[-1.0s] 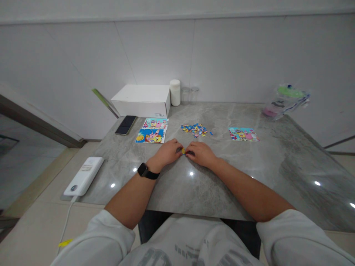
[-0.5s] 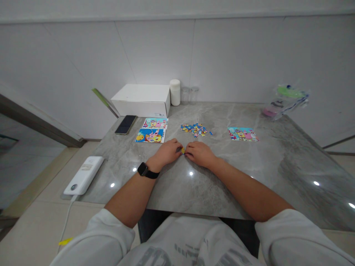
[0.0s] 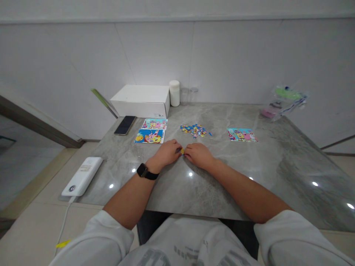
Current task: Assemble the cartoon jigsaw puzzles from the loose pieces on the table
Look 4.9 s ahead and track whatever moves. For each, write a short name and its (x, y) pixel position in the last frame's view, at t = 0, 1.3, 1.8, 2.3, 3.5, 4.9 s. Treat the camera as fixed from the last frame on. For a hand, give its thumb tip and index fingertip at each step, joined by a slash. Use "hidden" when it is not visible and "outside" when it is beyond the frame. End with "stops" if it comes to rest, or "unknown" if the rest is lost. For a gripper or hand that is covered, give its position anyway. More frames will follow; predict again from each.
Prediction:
left hand: (180, 153)/(182, 150) (180, 154)/(182, 150) (180, 152)/(181, 150) (179, 142)/(180, 140) (176, 138)/(179, 137) (186, 142)/(184, 145)
right hand: (185, 155)/(185, 155) (212, 158)/(210, 156) (212, 153)/(210, 151) (209, 138)/(206, 137) (192, 129)/(192, 130) (190, 145)/(188, 140)

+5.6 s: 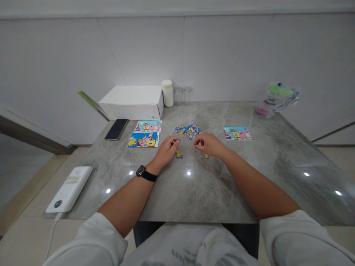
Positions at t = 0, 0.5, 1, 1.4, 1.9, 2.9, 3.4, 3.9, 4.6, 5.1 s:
pale yellow edge puzzle piece: (195, 147) (196, 151) (197, 150) (197, 153) (196, 156) stops
left hand: (180, 142)/(182, 142) (178, 141)/(181, 142) (178, 141)/(181, 142) (179, 141)/(181, 142) (178, 141)/(181, 142) (176, 139)/(178, 140) (173, 139)/(176, 138) (173, 139)/(176, 138) (174, 139)/(176, 138) (167, 136)/(170, 132)
right hand: (195, 147)/(194, 147) (198, 150)/(196, 150) (199, 151)/(199, 151) (199, 154)/(197, 153) (198, 158)/(197, 155) (186, 137)/(181, 137) (183, 137)/(181, 136) (186, 130)/(185, 130) (181, 125)/(179, 125) (180, 128)/(177, 127)

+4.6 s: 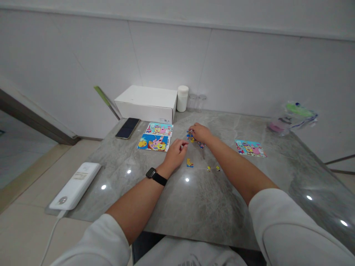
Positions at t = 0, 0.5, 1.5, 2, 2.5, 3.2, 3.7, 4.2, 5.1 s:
blue patterned puzzle piece: hidden hidden (188, 132) (197, 139) (191, 144) hidden hidden hidden hidden
pile of loose puzzle pieces: (195, 139) (195, 139) (195, 139) (195, 139) (195, 139) (195, 139) (202, 139) stops
left hand: (186, 146)/(188, 145) (180, 142)/(182, 138) (178, 140)/(179, 137) (187, 145)/(188, 145) (190, 145)/(189, 145) (187, 147)/(185, 149) (203, 146)/(203, 146) (205, 142)/(205, 142) (198, 141)/(198, 134)
right hand: (192, 132)/(189, 131) (190, 134)/(187, 133) (191, 135)/(188, 133) (196, 140)/(196, 138) (191, 144)/(190, 144) (217, 139)/(213, 138) (212, 148)/(210, 146) (213, 142)/(211, 139) (211, 143)/(209, 139)

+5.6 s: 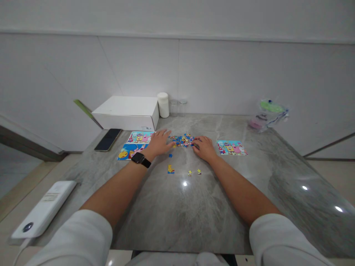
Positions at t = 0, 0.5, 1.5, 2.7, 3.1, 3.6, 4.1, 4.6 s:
blue puzzle piece: hidden hidden (199, 140) (199, 158) stops
left hand: (174, 143)/(171, 132) (171, 138)/(174, 135) (173, 140)/(176, 139) (173, 140)/(177, 140) (170, 138)/(173, 136) stops
right hand: (194, 147)/(192, 144) (194, 146)/(193, 143) (203, 134)/(202, 136) (198, 158)/(195, 157) (199, 144)/(197, 143) (201, 142)/(198, 140) (197, 147)/(195, 146) (197, 148)/(194, 146)

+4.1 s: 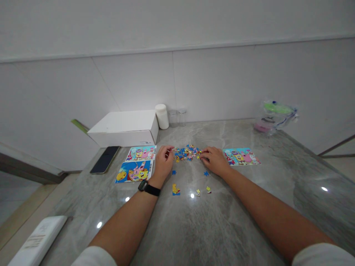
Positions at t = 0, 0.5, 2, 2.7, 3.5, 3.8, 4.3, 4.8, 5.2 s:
bright yellow puzzle piece: (199, 157) (200, 158) (207, 167) (210, 168) (208, 172) (206, 173) (208, 180) (208, 187) (208, 186)
left hand: (171, 151)/(174, 149) (172, 152)/(174, 149) (171, 153)/(175, 152) (208, 203)/(214, 199) (212, 207)/(212, 194) stops
right hand: (203, 158)/(200, 158) (202, 160)/(199, 158) (210, 167)/(208, 166) (212, 169)/(210, 167) (209, 172)/(207, 172) (209, 173)/(207, 172) (209, 178)/(208, 178) (210, 184)/(207, 184) (209, 183)/(207, 184)

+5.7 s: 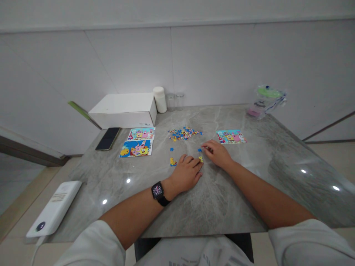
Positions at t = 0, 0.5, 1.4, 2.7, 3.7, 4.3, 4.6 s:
left hand: (202, 175)/(204, 165) (202, 175)/(205, 166) (209, 192)/(212, 188) (209, 187)/(208, 186) stops
right hand: (204, 149)/(200, 149) (203, 152)/(195, 151) (206, 144)/(202, 142) (197, 135)/(195, 133) (197, 133)/(196, 133) (199, 135)/(196, 133) (201, 137)/(198, 136)

